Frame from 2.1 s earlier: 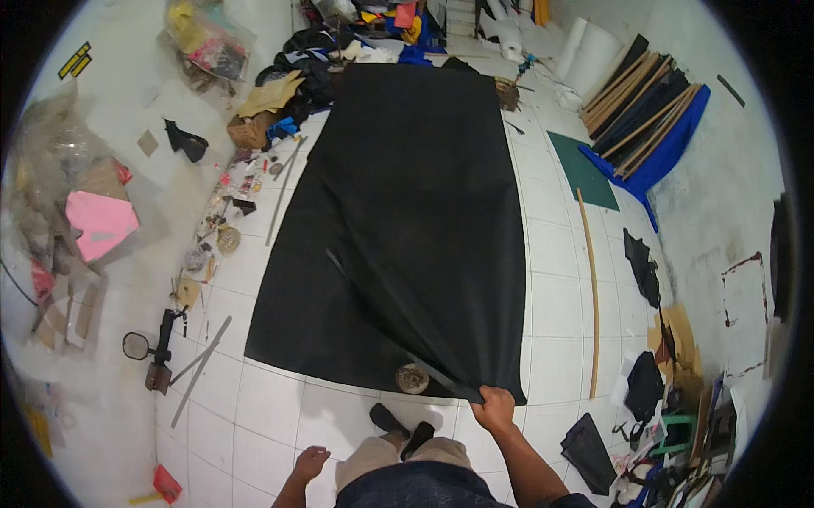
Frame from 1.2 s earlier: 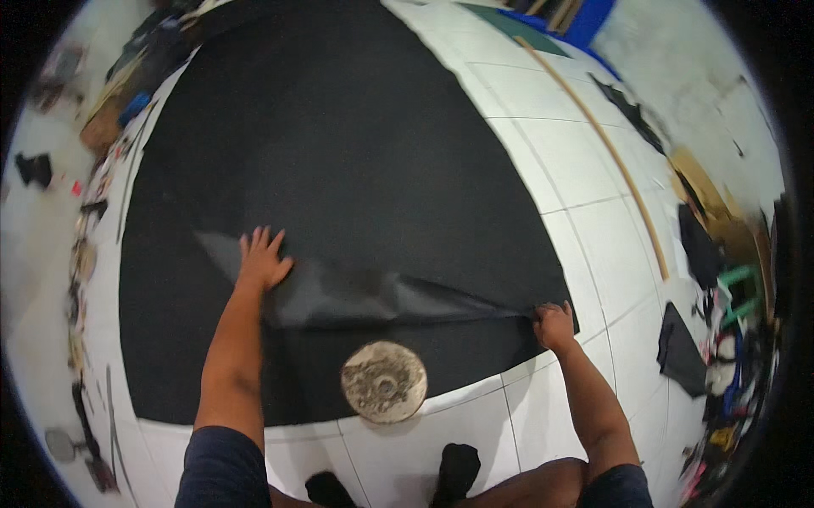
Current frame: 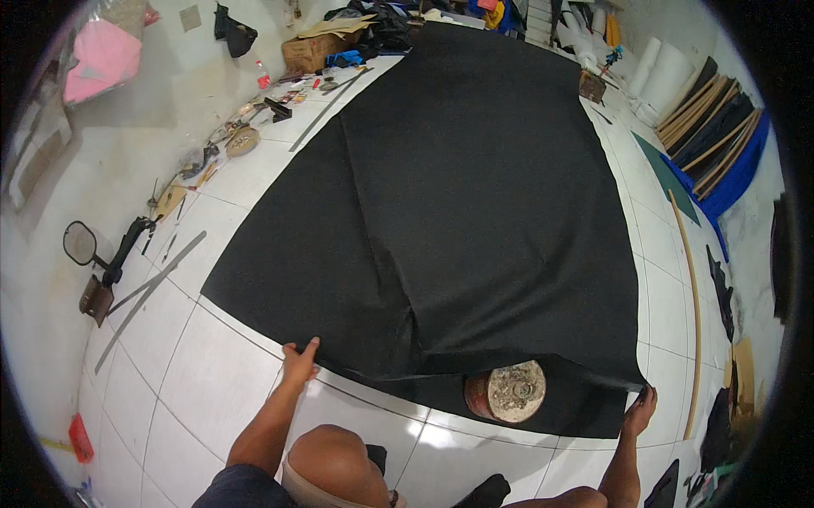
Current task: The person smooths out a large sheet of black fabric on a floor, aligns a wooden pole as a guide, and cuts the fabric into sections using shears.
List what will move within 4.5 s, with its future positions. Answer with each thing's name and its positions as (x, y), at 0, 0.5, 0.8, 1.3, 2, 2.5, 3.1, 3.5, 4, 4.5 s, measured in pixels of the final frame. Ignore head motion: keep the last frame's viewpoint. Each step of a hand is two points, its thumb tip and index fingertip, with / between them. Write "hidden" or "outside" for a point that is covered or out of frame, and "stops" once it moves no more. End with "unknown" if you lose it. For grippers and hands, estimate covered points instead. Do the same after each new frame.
large black fabric sheet: (458, 210) (462, 207) (461, 206) (487, 212) (478, 251) (467, 282) (512, 283) (516, 281) (519, 290) (520, 294)
cement-filled tin can weight: (506, 391) (506, 391) (506, 391) (506, 391) (501, 386) (458, 471) (459, 479) stops
left hand: (317, 340)/(296, 342) (283, 304)/(274, 292) (277, 320)/(267, 311) (289, 316)/(273, 318) (329, 314)/(335, 327) (319, 330)/(317, 333) (295, 327)/(300, 334) (294, 331)/(296, 335) (284, 333)/(286, 338) (284, 337)/(286, 341)
right hand: (642, 398)/(649, 384) (618, 403)/(622, 388) (618, 395)/(620, 386) (620, 409)/(624, 397) (501, 398)/(510, 380) (457, 484)/(468, 467) (599, 416)/(599, 437) (604, 422)/(606, 426) (607, 429)/(612, 434) (603, 437)/(604, 438)

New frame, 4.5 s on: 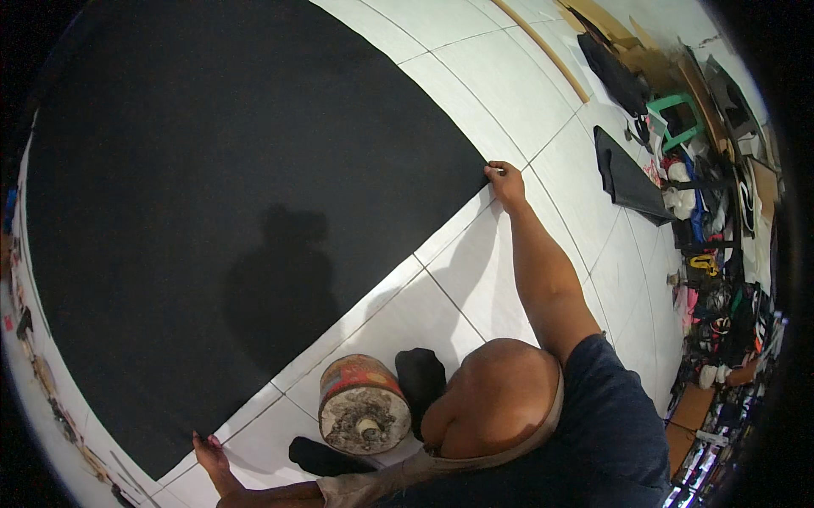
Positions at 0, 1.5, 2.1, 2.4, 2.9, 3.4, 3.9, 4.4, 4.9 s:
large black fabric sheet: (216, 178) (229, 186) (223, 188) (227, 191) (224, 236) (214, 240) (195, 254) (177, 259) (135, 115)
left hand: (190, 430)/(195, 429) (194, 430)/(200, 431) (193, 431)/(199, 431) (192, 431)/(200, 430) (197, 428)/(204, 430) (201, 429)/(209, 436) (247, 403)/(223, 391) (254, 396)/(228, 381) (255, 398)/(227, 372)
right hand: (486, 169)/(491, 167) (487, 167)/(492, 161) (486, 164)/(488, 157) (489, 163)/(491, 158) (498, 158)/(501, 150) (499, 153)/(499, 148) (494, 149)/(495, 143) (494, 156)/(496, 150) (352, 371)/(328, 346)

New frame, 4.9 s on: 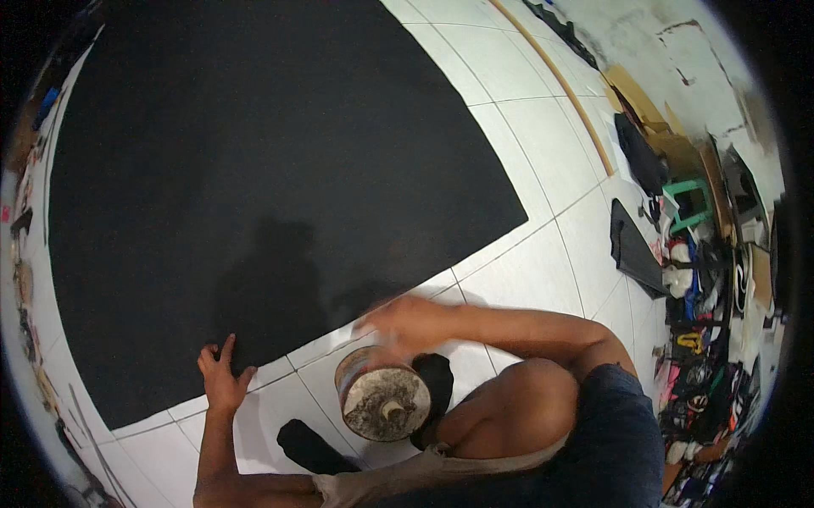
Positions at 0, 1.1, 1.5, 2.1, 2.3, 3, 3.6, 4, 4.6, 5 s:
cement-filled tin can weight: (382, 395) (317, 293) (322, 272) stops
left hand: (252, 373)/(231, 340) (260, 381)/(233, 344) (365, 414)/(332, 388) (150, 439)/(148, 420) (554, 131)/(509, 188) outside outside outside outside outside
right hand: (378, 358)/(360, 331) (330, 308)/(330, 283) (529, 394)/(528, 359) (655, 322)/(652, 331) (678, 200)/(675, 209) (644, 58)/(641, 72) outside outside unknown

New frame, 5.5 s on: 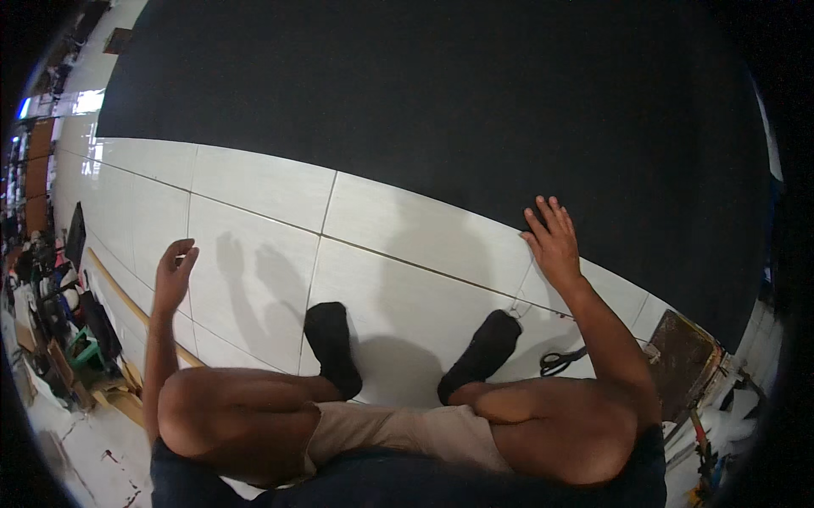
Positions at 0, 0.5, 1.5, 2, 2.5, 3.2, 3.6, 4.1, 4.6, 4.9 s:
long tan pole: (134, 309) (157, 331) (100, 28) (245, 45) outside outside (205, 45) (157, 196) (198, 216) (187, 220)
left hand: (194, 252)/(193, 243) (234, 355)/(220, 363) (267, 103)/(275, 89) (282, 112)/(248, 101) unknown
right hand: (525, 234)/(528, 208) (541, 228)/(547, 203) (326, 131)/(347, 76) (400, 122)/(396, 92) (480, 65)/(495, 47) (539, 142)/(559, 133) (341, 117)/(345, 85) (302, 230)/(290, 201) (533, 232)/(531, 211) (609, 224)/(616, 212)

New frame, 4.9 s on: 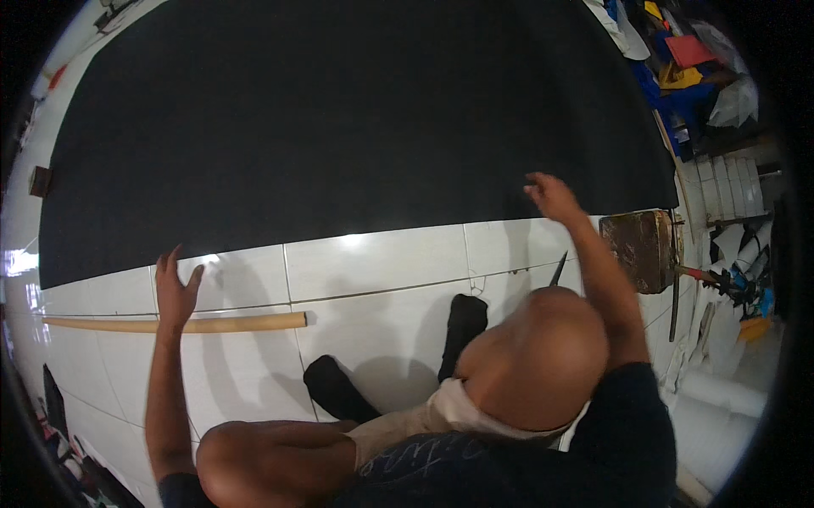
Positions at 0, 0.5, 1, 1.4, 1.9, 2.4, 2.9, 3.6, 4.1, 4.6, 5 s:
black-handled tailor's shears: (558, 272) (559, 284) (565, 268) (517, 252) (505, 232) (495, 232) (492, 218) (490, 198) (491, 171) (492, 137) (491, 119)
left hand: (198, 270)/(177, 246) (406, 233)/(405, 201) (455, 229)/(457, 214) (456, 226)/(457, 221) (457, 225)/(458, 219) (455, 226)/(456, 224) (453, 229)/(455, 225) (451, 237)/(454, 227) (453, 251)/(452, 228) (450, 257)/(452, 227) (448, 259)/(449, 227)
right hand: (528, 189)/(529, 178) (531, 314)/(541, 315) (533, 318)/(539, 320) (498, 312)/(501, 324) (474, 286)/(475, 302) (465, 288)/(469, 301) (461, 277)/(466, 288) (456, 254)/(463, 270) (454, 220)/(459, 237) (449, 183)/(457, 207) (448, 167)/(455, 191)

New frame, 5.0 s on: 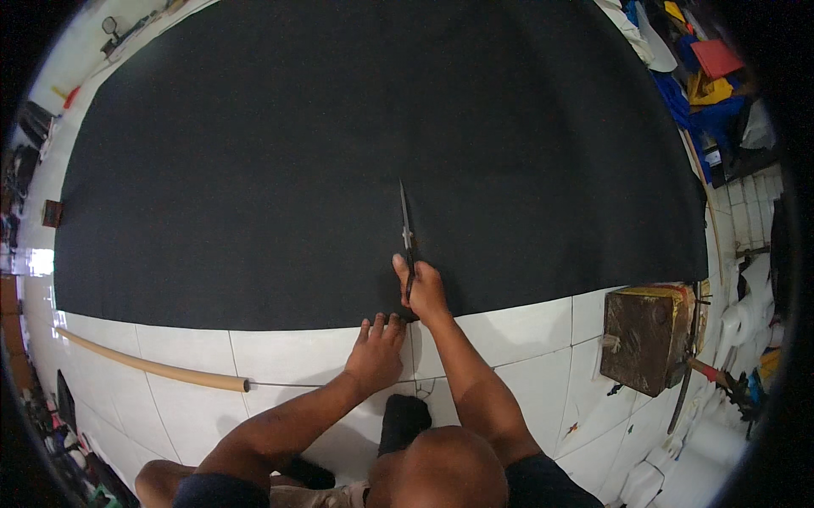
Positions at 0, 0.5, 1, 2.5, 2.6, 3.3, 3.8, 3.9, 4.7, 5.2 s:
black-handled tailor's shears: (408, 239) (403, 184) (398, 135) (394, 106) (394, 105) (385, 59) (379, 34) (382, 35) (382, 45) (375, 13)
left hand: (393, 357)/(399, 321) (398, 364)/(400, 327) (398, 369)/(401, 332) (381, 191)/(360, 169) (381, 196)/(361, 174) (387, 228)/(368, 206) (389, 228)/(370, 212) (386, 215)/(367, 203) (357, 62)/(338, 49) (357, 65)/(338, 54)
right hand: (396, 258)/(406, 283) (391, 200)/(402, 224) (385, 145)/(393, 169) (386, 117)/(394, 139) (386, 117)/(394, 139) (376, 69)/(385, 89) (369, 38)/(377, 56) (369, 40)/(378, 58) (372, 50)/(382, 65) (368, 19)/(375, 31)

